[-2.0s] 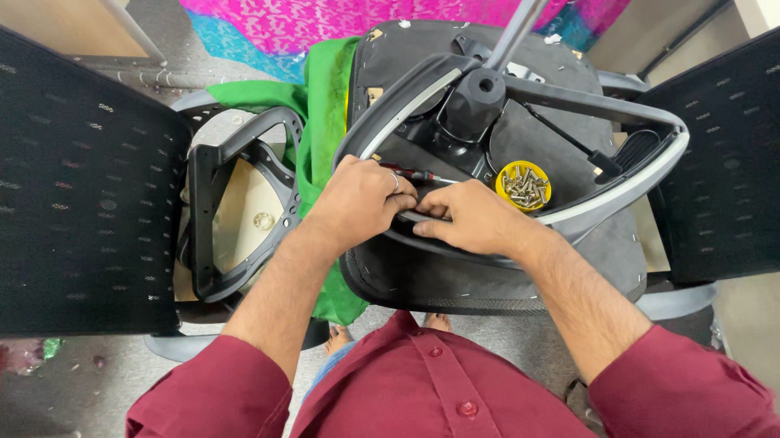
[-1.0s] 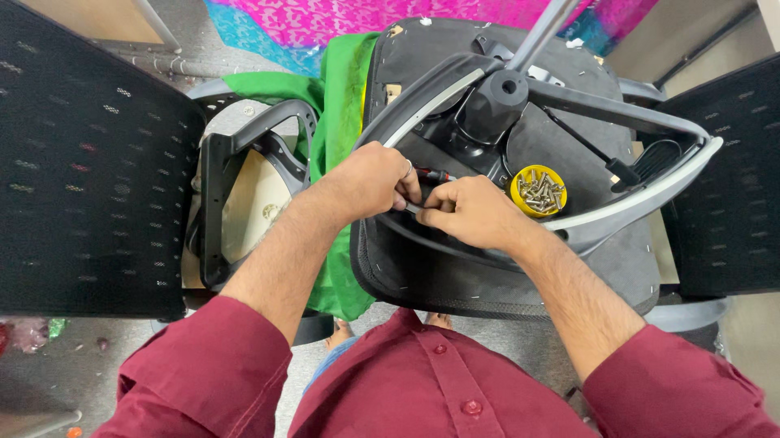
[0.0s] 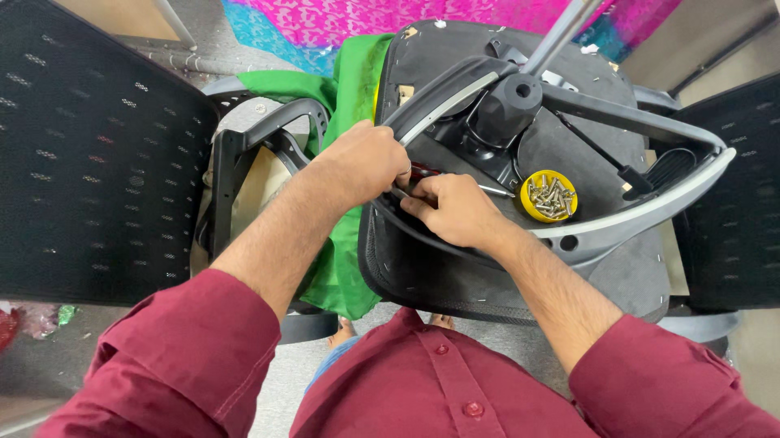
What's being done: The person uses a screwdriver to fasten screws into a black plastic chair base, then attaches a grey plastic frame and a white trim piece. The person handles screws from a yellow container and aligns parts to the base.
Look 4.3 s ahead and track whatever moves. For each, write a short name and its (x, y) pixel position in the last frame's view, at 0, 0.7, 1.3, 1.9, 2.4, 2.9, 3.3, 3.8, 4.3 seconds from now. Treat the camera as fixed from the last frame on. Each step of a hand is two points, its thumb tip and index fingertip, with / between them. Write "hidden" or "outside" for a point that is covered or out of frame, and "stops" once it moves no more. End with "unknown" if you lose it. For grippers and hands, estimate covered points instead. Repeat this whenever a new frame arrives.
left hand: (392, 180)/(397, 187) (392, 203)/(396, 198) (398, 206)/(399, 201) (388, 177)/(362, 107) (390, 156)/(388, 154) (393, 159)/(384, 154) (395, 162)/(388, 156) (396, 166)/(386, 149) (391, 163)/(378, 139)
right hand: (404, 206)/(415, 205) (423, 223)/(430, 218) (439, 228)/(445, 223) (413, 218)/(417, 209) (381, 184)/(398, 193) (382, 186)/(397, 195) (397, 205)/(404, 200) (399, 205)/(406, 202) (424, 216)/(429, 210)

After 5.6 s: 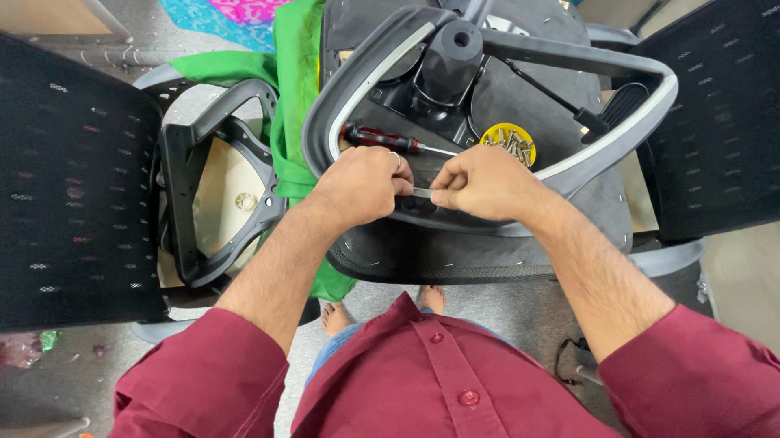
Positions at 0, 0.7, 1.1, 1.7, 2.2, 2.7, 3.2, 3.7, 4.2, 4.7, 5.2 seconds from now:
dark grey plastic armrest frame: (506, 226) (523, 217) (525, 214) (527, 221) (530, 215) (529, 215) (503, 224) (500, 227) (493, 224) (486, 225) (524, 219)
white curved trim strip: (469, 193) (485, 199) (487, 197) (492, 201) (492, 199) (494, 197) (459, 200) (464, 199) (464, 196) (462, 197) (493, 196)
left hand: (405, 190)/(403, 187) (396, 196)/(389, 193) (388, 196)/(392, 192) (374, 194)/(382, 189) (369, 185)/(373, 188) (361, 182)/(364, 180) (419, 201)/(425, 196) (475, 210)/(469, 199) (466, 208)/(463, 196) (438, 199)/(439, 200) (511, 198)/(506, 191)
right hand: (435, 203)/(441, 192) (413, 203)/(418, 198) (405, 204)/(415, 197) (398, 198)/(409, 192) (413, 201)/(419, 195) (421, 199)/(425, 196) (469, 204)/(471, 199) (488, 202)/(490, 198) (494, 197)/(489, 196) (532, 181)/(524, 184) (566, 145)/(568, 136)

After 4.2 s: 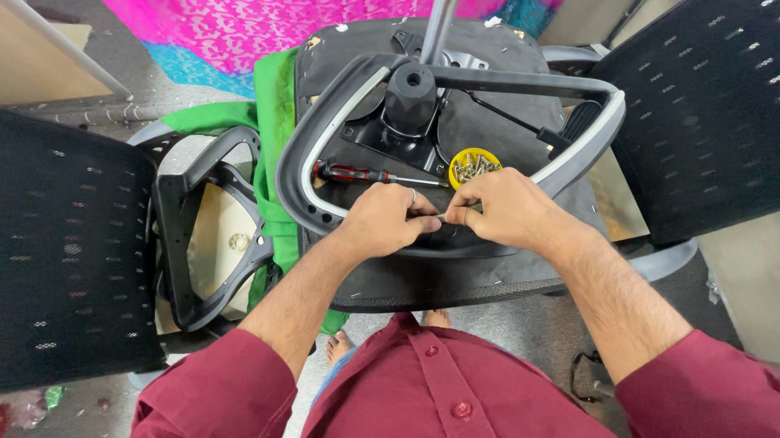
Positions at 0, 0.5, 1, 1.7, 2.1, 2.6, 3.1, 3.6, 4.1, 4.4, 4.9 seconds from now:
dark grey plastic armrest frame: (463, 241) (458, 242) (491, 233) (459, 242) (454, 240) (469, 242) (490, 239) (493, 238) (494, 241) (496, 243) (507, 231)
white curved trim strip: (433, 217) (432, 218) (459, 214) (431, 220) (426, 220) (431, 220) (468, 216) (468, 216) (470, 218) (474, 216) (477, 211)
left hand: (436, 228)/(434, 217) (409, 221)/(411, 223) (476, 215)/(472, 208) (576, 152)/(559, 161) (591, 134)/(572, 148) (556, 164)/(538, 173) (467, 219)/(449, 216) (470, 219)/(450, 222) (475, 219)/(453, 223) (478, 219)/(455, 223) (467, 221)/(442, 224)
right hand: (460, 215)/(457, 214) (496, 196)/(490, 200) (521, 160)/(522, 152) (623, 106)/(618, 106) (613, 109)/(610, 104) (617, 106)/(605, 109) (614, 111)/(632, 116) (560, 157)/(583, 156) (520, 186)/(582, 177) (520, 185)/(582, 170) (537, 178)/(594, 168)

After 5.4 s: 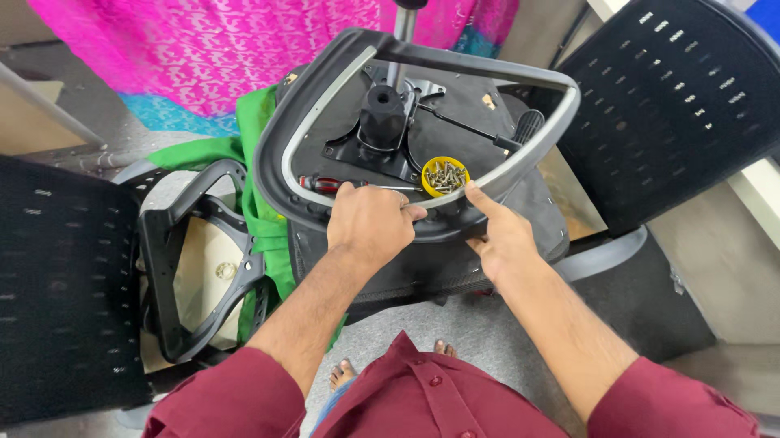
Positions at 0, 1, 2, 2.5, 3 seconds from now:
dark grey plastic armrest frame: (457, 223) (379, 177) (143, 188) (288, 175) (327, 200)
white curved trim strip: (427, 204) (328, 200) hidden hidden hidden
left hand: (422, 210)/(402, 218) (311, 216)/(311, 254) (190, 203)/(203, 200) (306, 193)/(325, 192) (372, 224)/(353, 214)
right hand: (472, 189)/(475, 194) (375, 148)/(334, 131) (344, 248)/(347, 242) (467, 216)/(470, 196) (488, 218)/(498, 198)

